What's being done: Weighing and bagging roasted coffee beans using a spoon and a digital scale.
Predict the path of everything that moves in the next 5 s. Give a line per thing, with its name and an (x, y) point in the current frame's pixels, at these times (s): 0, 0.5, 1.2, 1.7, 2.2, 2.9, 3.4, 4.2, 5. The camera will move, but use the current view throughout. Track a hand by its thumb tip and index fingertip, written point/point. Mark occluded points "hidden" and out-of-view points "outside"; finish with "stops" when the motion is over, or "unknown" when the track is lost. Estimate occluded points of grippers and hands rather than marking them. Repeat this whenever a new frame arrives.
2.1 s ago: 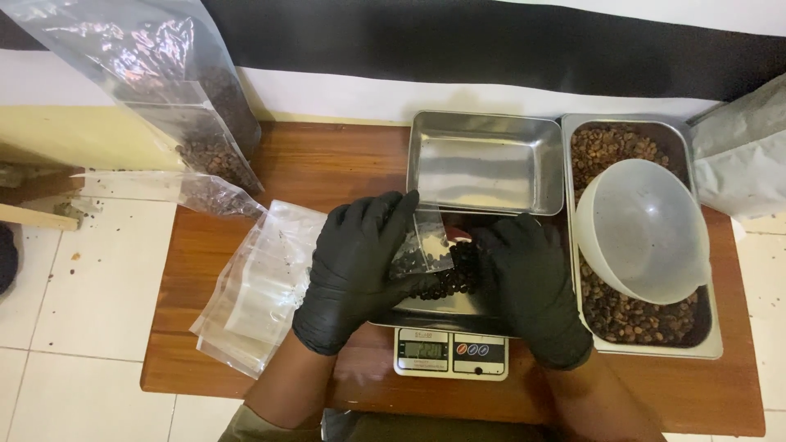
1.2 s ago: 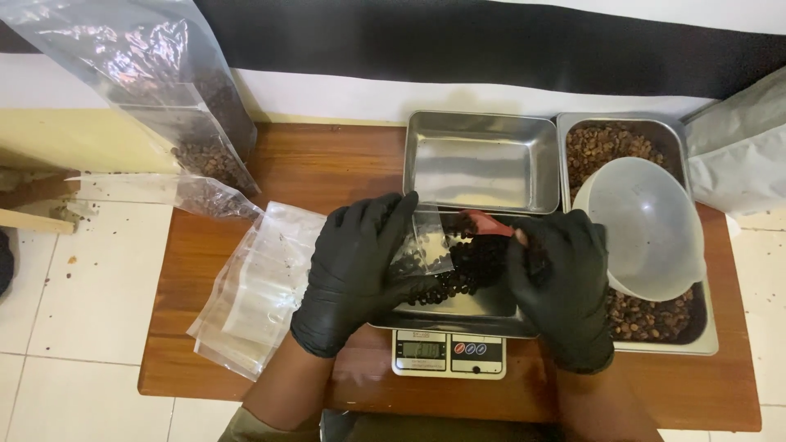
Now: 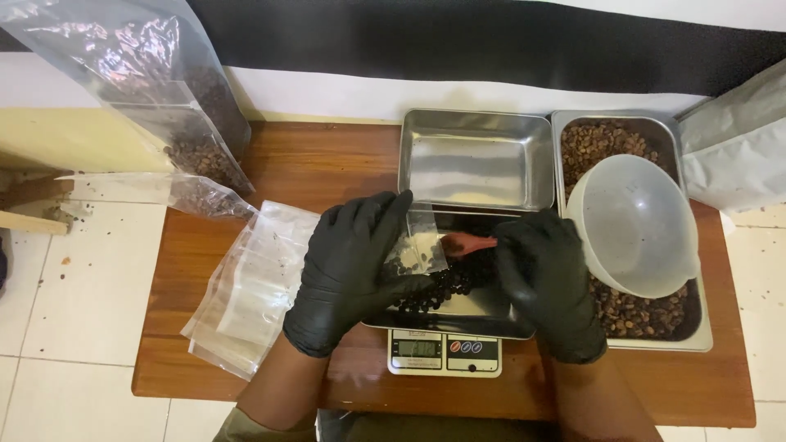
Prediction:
red plastic spoon: (470, 243) (474, 223) (463, 272) (458, 240) (468, 251) (480, 264) (475, 217) hidden (490, 231)
left hand: (422, 285)/(410, 194) (420, 283)/(410, 192) (414, 279)/(410, 194) (416, 283)/(411, 194) (422, 279)/(413, 190) (429, 283)/(411, 191) (426, 284)/(411, 192) (430, 275)/(400, 181) (431, 283)/(407, 189)
right hand: (501, 249)/(494, 235) (498, 245)/(492, 221) (484, 268)/(477, 258) (491, 246)/(486, 232) (467, 247)/(455, 239) (509, 249)/(504, 241) (502, 238)/(499, 217) (432, 287)/(438, 273) (526, 234)/(522, 219)

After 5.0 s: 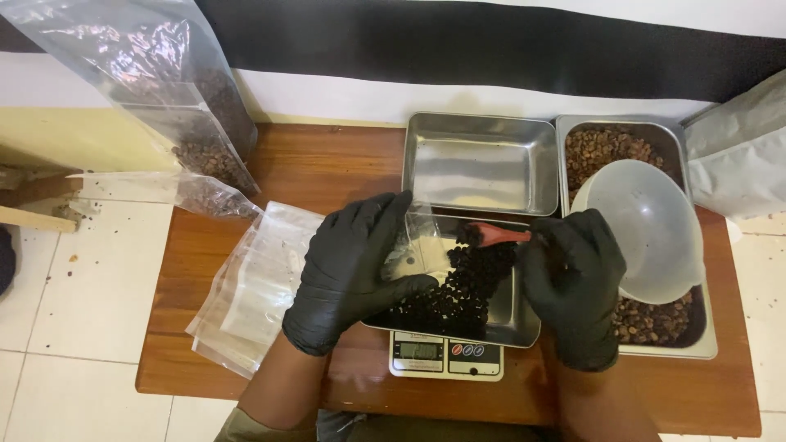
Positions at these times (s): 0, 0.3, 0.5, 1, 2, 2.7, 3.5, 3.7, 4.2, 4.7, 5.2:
red plastic spoon: (494, 235) (472, 228) (462, 241) (448, 296) (460, 245) (419, 300) (490, 225) (459, 227) (438, 266) (418, 302) (480, 278)
right hand: (530, 238)/(526, 223) (504, 240)/(504, 226) (479, 248)/(481, 240) (467, 283)/(460, 274) (477, 255)/(473, 239) (441, 301)/(444, 299) (534, 238)/(522, 226) (511, 247)/(496, 232) (464, 282)/(443, 270) (451, 294)/(433, 291) (526, 256)/(509, 256)

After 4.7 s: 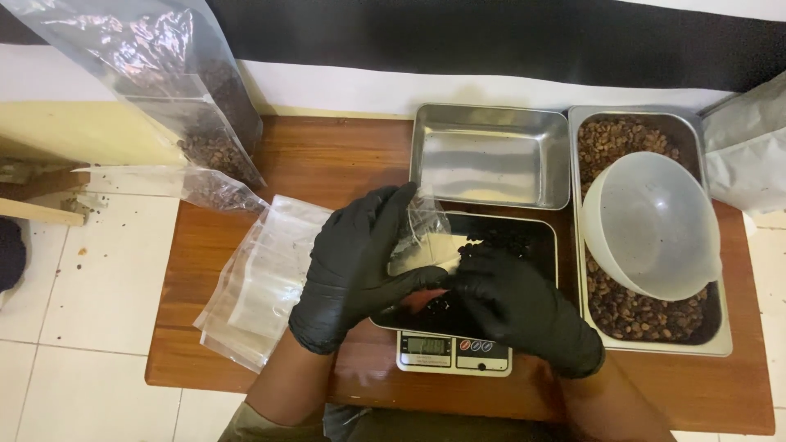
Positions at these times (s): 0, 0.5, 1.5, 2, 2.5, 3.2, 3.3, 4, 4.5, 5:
red plastic spoon: (426, 297) (490, 273) (461, 294) (490, 263) (498, 218) (477, 292) (480, 290) (486, 220) (451, 291) (460, 292)
right hand: (460, 290)/(442, 286) (538, 251)/(520, 251) (491, 282)/(471, 277) (538, 245)/(522, 246) (543, 237)/(536, 218) (501, 276)/(486, 275) (502, 271)/(492, 268) (522, 243)/(521, 227) (477, 284)/(479, 279) (489, 279)/(485, 277)

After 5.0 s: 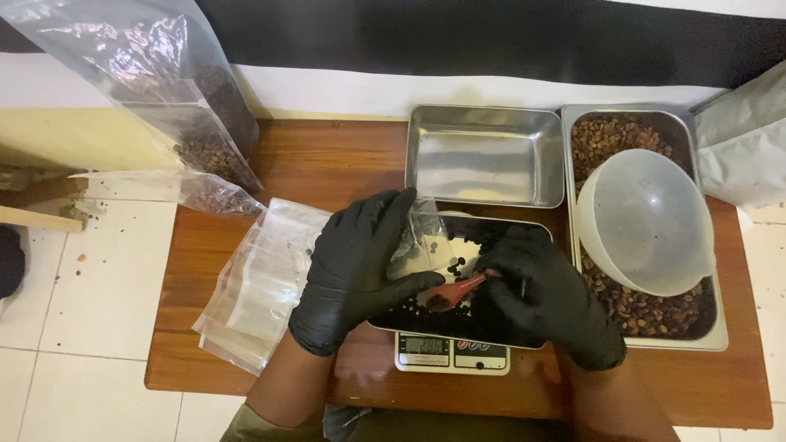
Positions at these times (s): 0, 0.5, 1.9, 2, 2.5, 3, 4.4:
red plastic spoon: (456, 291) (494, 226) (481, 283) (489, 268) (490, 217) hidden (500, 304)
right hand: (484, 278)/(481, 276) (538, 240)/(530, 229) (510, 261)/(497, 250) (528, 249)/(509, 237) (533, 235)/(525, 216) (466, 279)/(459, 270) (511, 265)/(500, 264)

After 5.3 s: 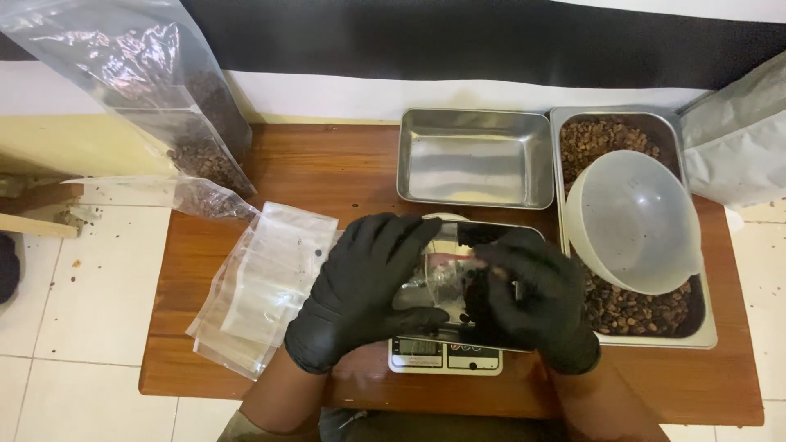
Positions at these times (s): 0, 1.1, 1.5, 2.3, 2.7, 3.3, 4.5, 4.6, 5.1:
red plastic spoon: (461, 259) (509, 236) (486, 237) (467, 305) (464, 284) (473, 281) (487, 283) (485, 283) (482, 276)
small clear zip pouch: (430, 282) (315, 237) (272, 276) (292, 345) (326, 324) (336, 283) (357, 274) stops
steel tray with dark roasted beans: (457, 282) (457, 282) (457, 282) (452, 286) (451, 261) stops
left hand: (449, 316)/(440, 222) (355, 265)/(286, 186) (192, 306)/(201, 169) (301, 410)/(258, 307) (364, 381)/(305, 286) (371, 334)/(308, 243) (318, 375)/(287, 365) (325, 360)/(284, 365) (321, 338)/(292, 337)
right hand: (496, 256)/(483, 251) (562, 247)/(556, 239) (526, 252)/(522, 241) (489, 370)/(489, 330) (493, 328)/(485, 304) (492, 332)/(489, 301) (501, 335)/(502, 309) (492, 340)/(496, 309) (486, 340)/(496, 296)

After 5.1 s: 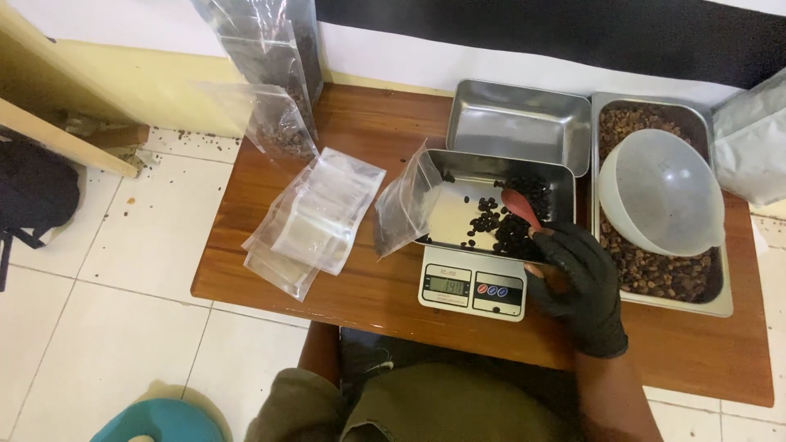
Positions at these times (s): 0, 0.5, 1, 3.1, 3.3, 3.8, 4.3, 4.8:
red plastic spoon: (522, 209) (520, 211) (519, 213) (550, 219) (539, 172) (466, 156) (453, 203) (455, 206)
small clear zip pouch: (405, 201) (405, 201) (405, 201) (405, 201) (405, 201) (424, 175) (418, 187) (421, 192)
left hand: (343, 298)/(316, 293) (337, 317)/(316, 310) (336, 335)/(305, 328) (361, 322)/(342, 280) (411, 284)/(379, 145) (448, 187)/(430, 97) (435, 215)/(423, 116) (443, 213)/(431, 123)
right hand: (518, 267)/(532, 228) (523, 265)/(530, 235) (531, 262)/(534, 237) (700, 160)/(676, 189) (564, 154)/(554, 174) (496, 186)/(473, 156) (474, 211)/(469, 195) (476, 211)/(478, 210)

